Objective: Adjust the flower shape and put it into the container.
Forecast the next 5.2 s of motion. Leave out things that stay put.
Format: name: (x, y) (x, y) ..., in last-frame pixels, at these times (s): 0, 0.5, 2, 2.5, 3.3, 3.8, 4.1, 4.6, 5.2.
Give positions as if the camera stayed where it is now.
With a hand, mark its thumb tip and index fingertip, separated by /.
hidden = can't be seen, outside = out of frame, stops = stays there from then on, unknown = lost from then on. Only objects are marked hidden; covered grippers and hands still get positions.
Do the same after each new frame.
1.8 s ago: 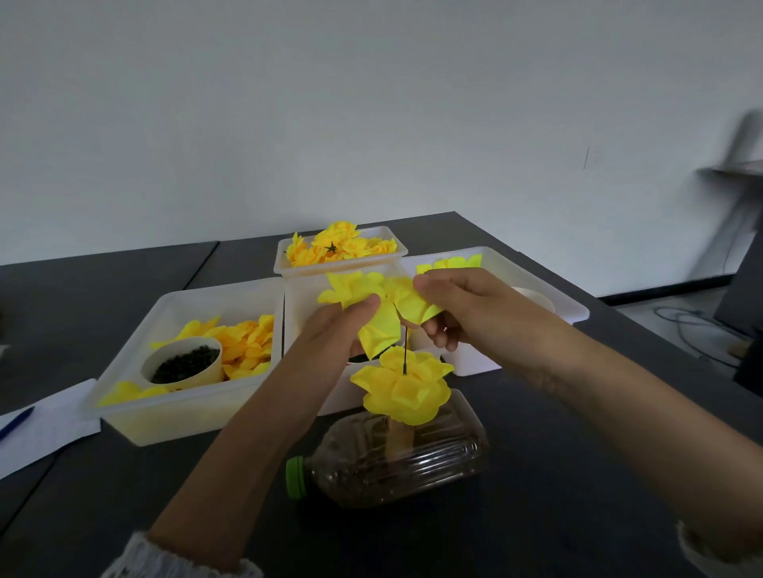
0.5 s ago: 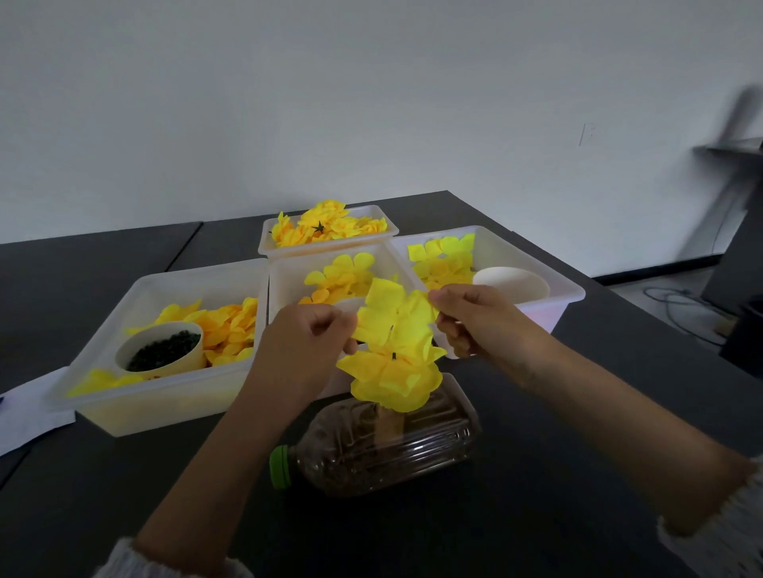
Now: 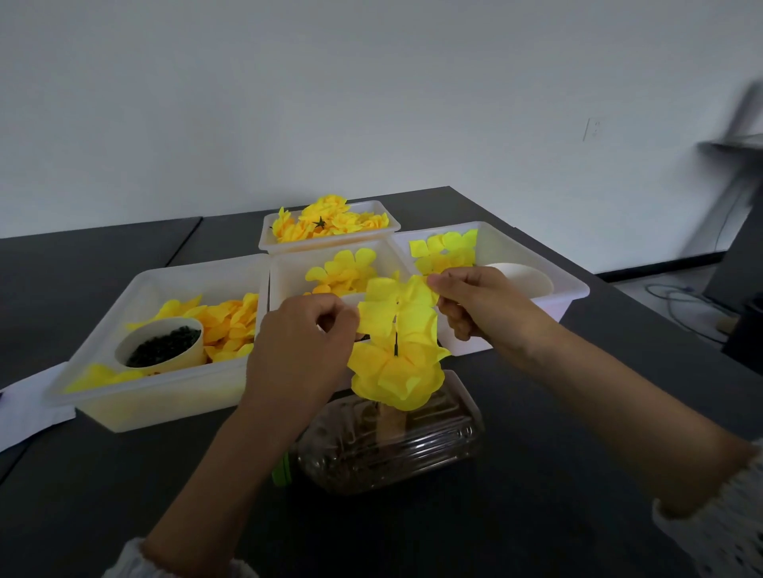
yellow fabric petal layer: (397, 310) (399, 346) (395, 360) (397, 362) (395, 354) stops
left hand: (346, 303)/(352, 335) (356, 328)/(365, 359) (343, 362)/(349, 405) (352, 364)/(349, 399) (353, 363)/(350, 399) (353, 363)/(346, 400) (352, 362)/(350, 397) (332, 343)/(345, 392) (305, 291)/(319, 329)
right hand: (427, 277)/(445, 304) (416, 311)/(436, 331) (412, 310)/(411, 322) (371, 338)/(381, 347) (378, 335)/(369, 325) (365, 345)/(367, 354) (364, 346)/(364, 357) (429, 232)/(420, 238) (448, 301)/(443, 281)

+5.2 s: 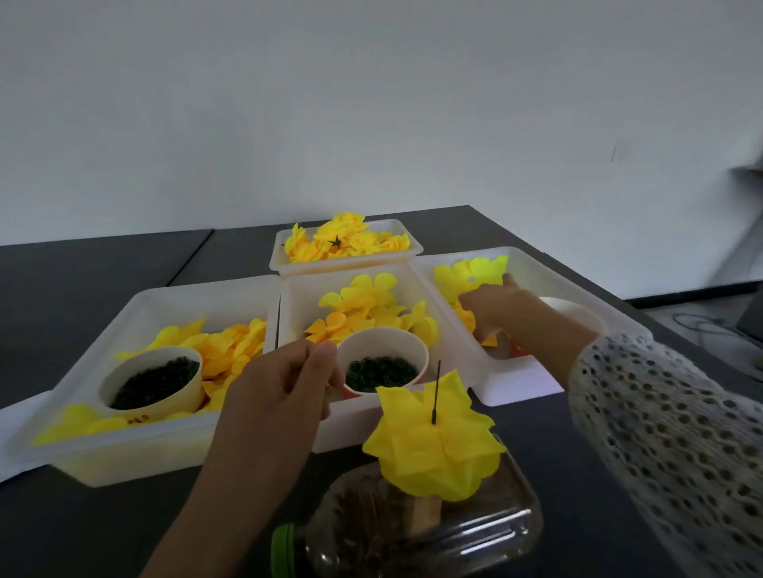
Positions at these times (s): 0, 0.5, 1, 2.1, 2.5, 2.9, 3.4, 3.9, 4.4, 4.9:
yellow fabric petal layer: (463, 278) (457, 281) (446, 282) (439, 344) (430, 365) (441, 371) (446, 367) (443, 380) (440, 404) (438, 426)
left hand: (323, 338)/(339, 387) (317, 329)/(335, 369) (376, 277)/(431, 334) (400, 334)/(414, 370) (367, 348)/(377, 408) (375, 354)/(382, 410) (380, 342)/(385, 397) (380, 348)/(383, 402) (378, 370)/(378, 423) (380, 391)/(375, 444)
right hand: (477, 337)/(471, 313) (484, 278)/(474, 283) (514, 281)/(515, 291) (466, 315)/(497, 373) (459, 331)/(490, 377) (484, 356)/(507, 395) (491, 351)/(510, 387) (483, 363)/(503, 400) (479, 372)/(509, 416) (475, 403)/(497, 444)

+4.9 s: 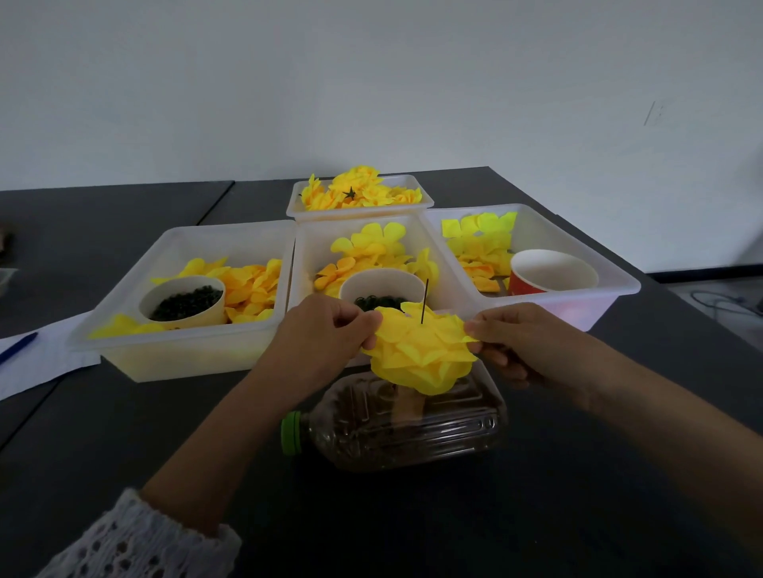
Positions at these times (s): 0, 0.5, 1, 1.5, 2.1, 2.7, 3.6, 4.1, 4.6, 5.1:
green plastic calyx: hidden hidden hidden hidden hidden (546, 265) (426, 286) (423, 285) (426, 303) (424, 330)
left hand: (378, 308)/(370, 349) (384, 337)/(379, 372) (392, 302)/(389, 297) (452, 376)/(448, 314) (450, 376)/(445, 320) (450, 377)/(445, 321) (451, 379)/(444, 320) (451, 381)/(442, 322) (450, 379)/(443, 322) (449, 386)/(456, 328)
right hand: (460, 323)/(474, 354) (453, 344)/(467, 371) (503, 285)/(500, 320) (556, 241)/(544, 250) (518, 266)/(536, 283) (532, 256)/(552, 269) (406, 265)/(427, 281) (405, 266)/(415, 289) (402, 254)/(415, 300) (411, 319)/(420, 323)

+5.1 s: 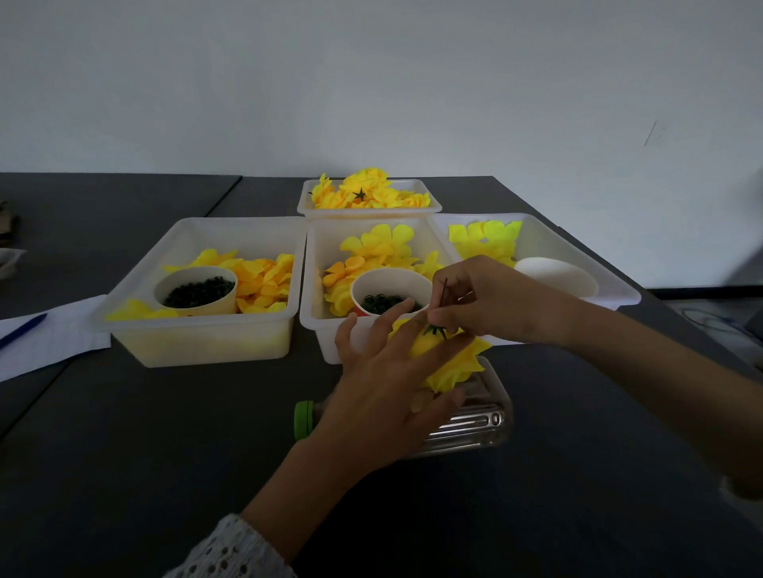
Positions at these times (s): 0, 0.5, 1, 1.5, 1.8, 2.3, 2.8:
yellow fabric rose: (444, 355) (444, 355) (439, 356) (432, 357) (430, 365) (425, 364) (498, 212)
green plastic calyx: (438, 328) (434, 331) (436, 330) (431, 330) (428, 338) (428, 341) hidden
left hand: (462, 382)/(469, 327) (354, 302)/(381, 292) (436, 306)/(434, 306) (429, 314)/(433, 317) (431, 323)/(431, 328) (425, 320)/(423, 313) (410, 247)/(414, 241)
right hand: (426, 317)/(434, 321) (423, 319)/(433, 322) (427, 316)/(441, 327) (425, 316)/(434, 327) (425, 324)/(435, 332) (425, 329)/(439, 339) (499, 198)/(499, 213)

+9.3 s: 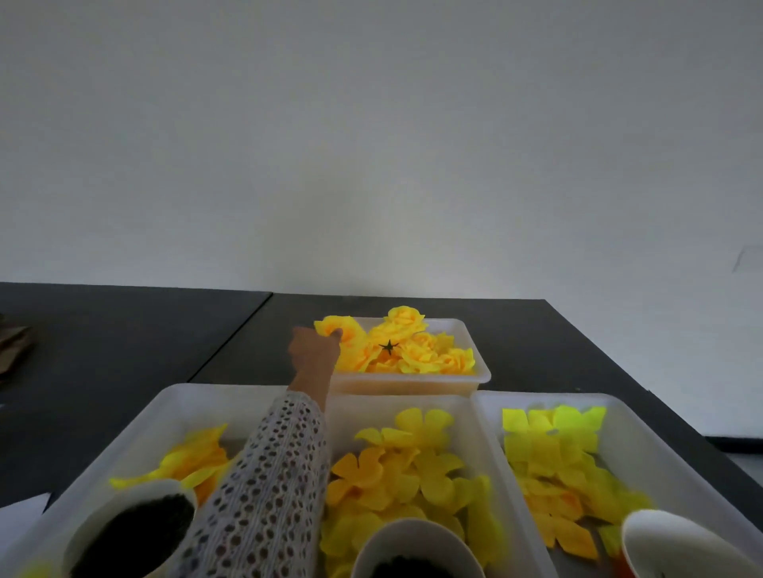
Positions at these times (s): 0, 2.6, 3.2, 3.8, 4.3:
small dark plastic flower pin: hidden outside (447, 509) outside outside

